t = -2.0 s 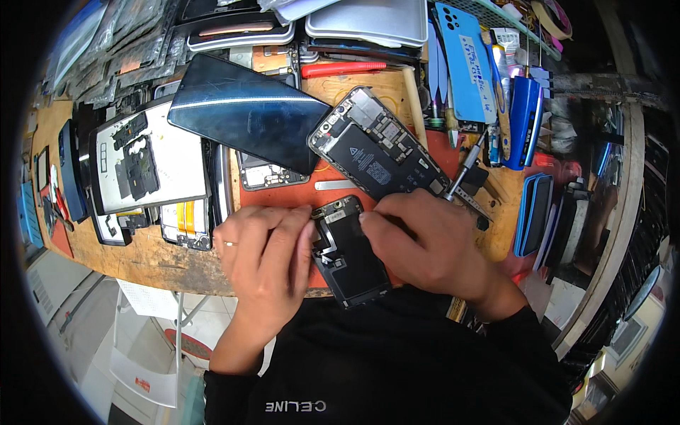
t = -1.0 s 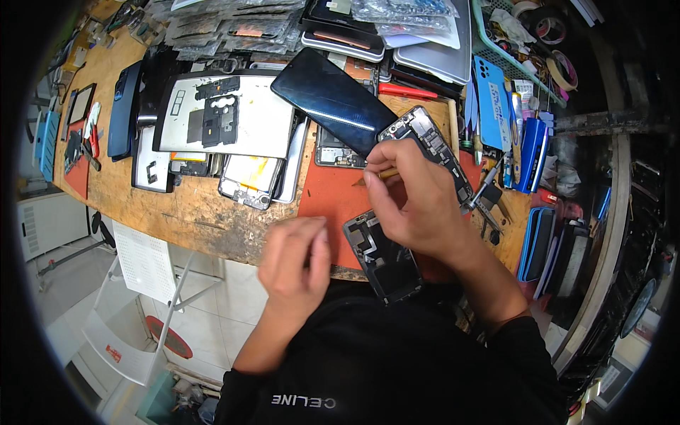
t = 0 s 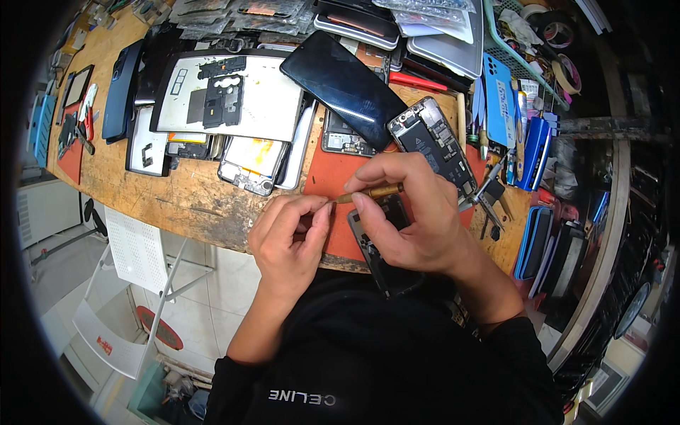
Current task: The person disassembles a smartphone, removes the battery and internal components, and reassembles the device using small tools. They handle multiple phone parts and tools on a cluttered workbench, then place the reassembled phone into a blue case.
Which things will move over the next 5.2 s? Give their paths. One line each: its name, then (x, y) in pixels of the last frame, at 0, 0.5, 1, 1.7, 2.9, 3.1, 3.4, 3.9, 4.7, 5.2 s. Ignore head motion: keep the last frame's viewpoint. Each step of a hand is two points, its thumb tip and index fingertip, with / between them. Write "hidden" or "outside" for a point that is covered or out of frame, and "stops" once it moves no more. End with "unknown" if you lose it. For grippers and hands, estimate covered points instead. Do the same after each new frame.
brass precision screwdriver: (367, 193) (369, 196) (368, 197) (374, 200) (382, 193) (378, 197) (375, 197) (386, 200) hidden hidden
left hand: (325, 205)/(319, 202) (322, 205)/(317, 201) (327, 208)/(318, 202) (325, 209)/(319, 207) (326, 210)/(321, 203) (326, 211)/(322, 204) (325, 212)/(321, 205) (333, 222)/(327, 209) (372, 242)/(379, 213) (372, 242)/(377, 220)
right hand: (356, 197)/(362, 170) (357, 198)/(364, 172) (357, 199)/(361, 175) (354, 203)/(361, 141) (361, 196)/(376, 143) (358, 200)/(366, 153) (358, 198)/(364, 153) (371, 202)/(374, 165) (390, 206)/(387, 192) (401, 233)/(381, 211)

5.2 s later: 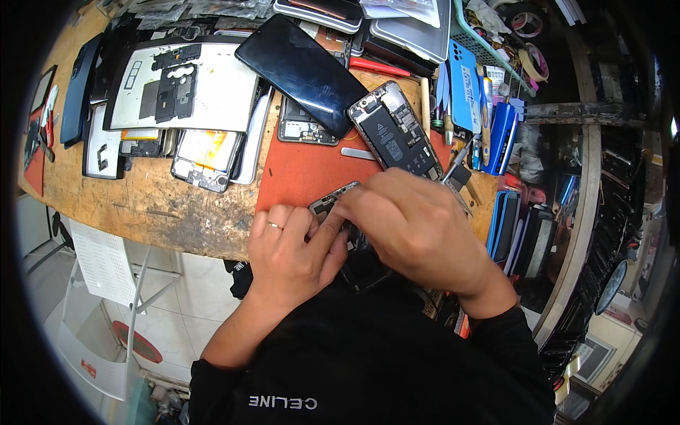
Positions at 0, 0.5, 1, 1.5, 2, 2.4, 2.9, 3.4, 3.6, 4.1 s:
black phone screen assembly: (355, 242) (357, 245) (357, 272) (371, 241) (369, 242) (369, 243) (365, 243) (360, 242) (360, 244) (356, 261)
opened iPhone body with battery: (395, 134) (395, 134) (395, 134) (395, 134) (393, 134) (481, 105) (407, 124) (406, 131) stops
light blue phone back cover: (464, 87) (464, 87) (464, 87) (464, 87) (464, 87) (464, 87) (464, 87) (507, 92) (518, 85) (455, 1)
left hand: (336, 235)/(340, 212) (338, 236)/(340, 211) (333, 238)/(321, 206) (332, 223)/(329, 206) (328, 213)/(335, 199) (328, 211)/(337, 197) (323, 207)/(330, 195) (320, 208)/(326, 196) (319, 207)/(326, 196) (311, 207)/(314, 194)
right hand: (367, 224)/(344, 202) (360, 219)/(340, 183) (339, 226)/(323, 183) (464, 185)/(483, 156) (387, 176)/(420, 119) (466, 127)/(493, 109) (394, 151)/(428, 127) (523, 117)/(523, 115) (546, 112)/(546, 105) (326, 178)/(344, 150)

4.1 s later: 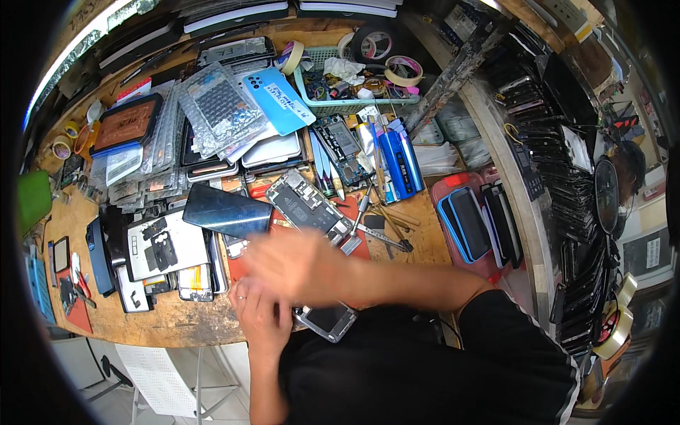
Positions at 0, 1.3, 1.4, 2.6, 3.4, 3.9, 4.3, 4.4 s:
black phone screen assembly: (323, 317) (316, 307) stops
brass precision screwdriver: (398, 220) hidden hidden hidden (377, 210) (368, 179) (246, 262) (244, 262)
dark stripped phone frame: (342, 149) (322, 142) (321, 142) (334, 151) stops
left hand: (280, 291)/(277, 282) (284, 293)/(280, 283) (284, 292)/(281, 283) (277, 292)/(276, 282) (246, 307)/(245, 297) (253, 305)/(251, 294) (243, 293)/(239, 290) (246, 292)/(242, 288)
right hand: (263, 270)/(261, 250) (308, 156)/(333, 133) (312, 154)/(333, 135) (388, 216)/(393, 210) (379, 212)/(383, 206) (394, 162)/(394, 153) (267, 256)/(263, 242) (266, 256)/(263, 242)

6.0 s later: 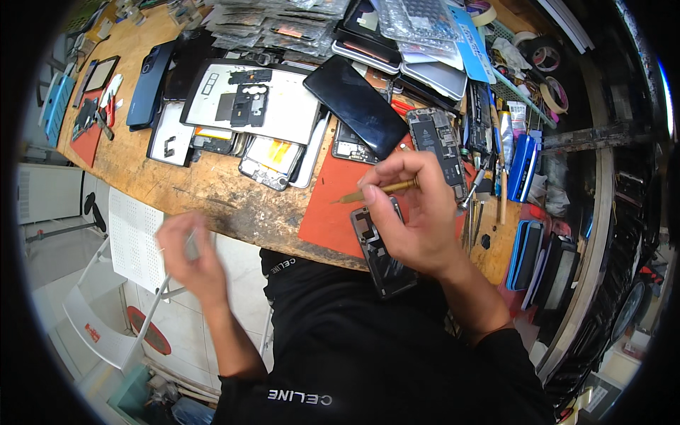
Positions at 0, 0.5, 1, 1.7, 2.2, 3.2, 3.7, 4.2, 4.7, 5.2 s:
brass precision screwdriver: (377, 191) (381, 222) (381, 224) (379, 223) (378, 224) hidden hidden hidden (431, 199) (428, 218)
left hand: (200, 223)/(195, 220) (329, 231)/(324, 224) (333, 233)/(327, 224) (330, 233)/(327, 225) (334, 236)/(323, 223) (371, 223)/(375, 209) (312, 205)/(312, 195) (325, 185)/(323, 180) (354, 213)/(351, 207) (363, 226)/(364, 196)
right hand: (363, 192)/(376, 170) (365, 224)/(378, 207) (366, 223)/(376, 208) (363, 223)/(374, 207) (363, 224)/(373, 208) (404, 220)/(396, 195) (405, 212)/(404, 190) (410, 197)/(401, 164) (423, 198)/(436, 172) (420, 215)/(433, 182)

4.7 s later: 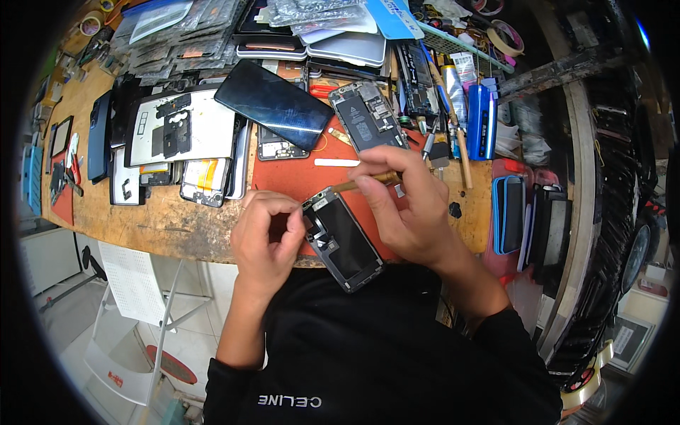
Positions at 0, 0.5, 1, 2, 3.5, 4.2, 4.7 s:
black phone screen assembly: (341, 240) (341, 240) (341, 240) (341, 240) (343, 241) (339, 239) (330, 231)
brass precision screwdriver: (364, 182) (360, 204) (351, 208) (321, 224) hidden hidden hidden
left hand: (298, 211)/(290, 207) (312, 223)/(298, 194) (311, 225)/(294, 195) (309, 227)/(289, 190) (318, 212)/(317, 202) (318, 215)/(308, 175) (319, 212)/(282, 140)
right hand: (357, 182)/(361, 151) (354, 202)/(353, 165) (346, 208)/(339, 175) (333, 223)/(318, 193) (352, 203)/(345, 186) (347, 205)/(329, 169) (433, 161)/(448, 133)

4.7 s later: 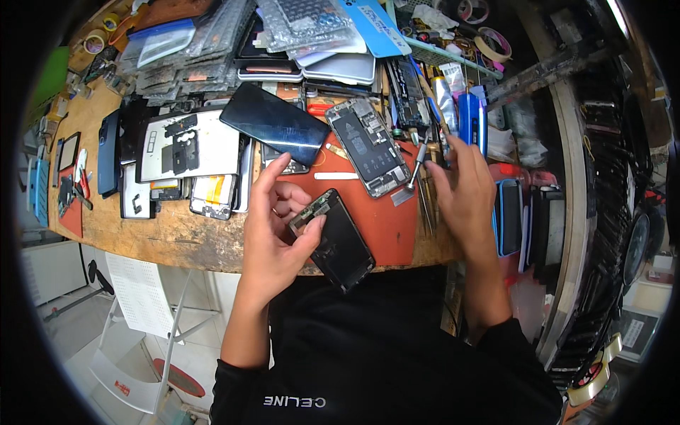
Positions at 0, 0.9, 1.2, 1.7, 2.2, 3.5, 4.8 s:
black phone screen assembly: (331, 240) (331, 251) (332, 242) (334, 251) (325, 232) (310, 230) (348, 216)
brass precision screwdriver: hidden hidden hidden hidden (420, 187) (436, 212) (427, 211)
left hand: (321, 222)/(284, 156) (326, 250)/(262, 167) (323, 243)/(263, 165) (326, 248)/(275, 177) (324, 246)/(352, 225) (298, 237)/(266, 208) (353, 224)/(326, 195)
right hand: (428, 171)/(441, 144) (348, 234)/(345, 225) (346, 243)/(344, 232) (346, 240)/(341, 229) (422, 196)/(431, 194) (434, 212)/(436, 196) (372, 223)/(375, 209)

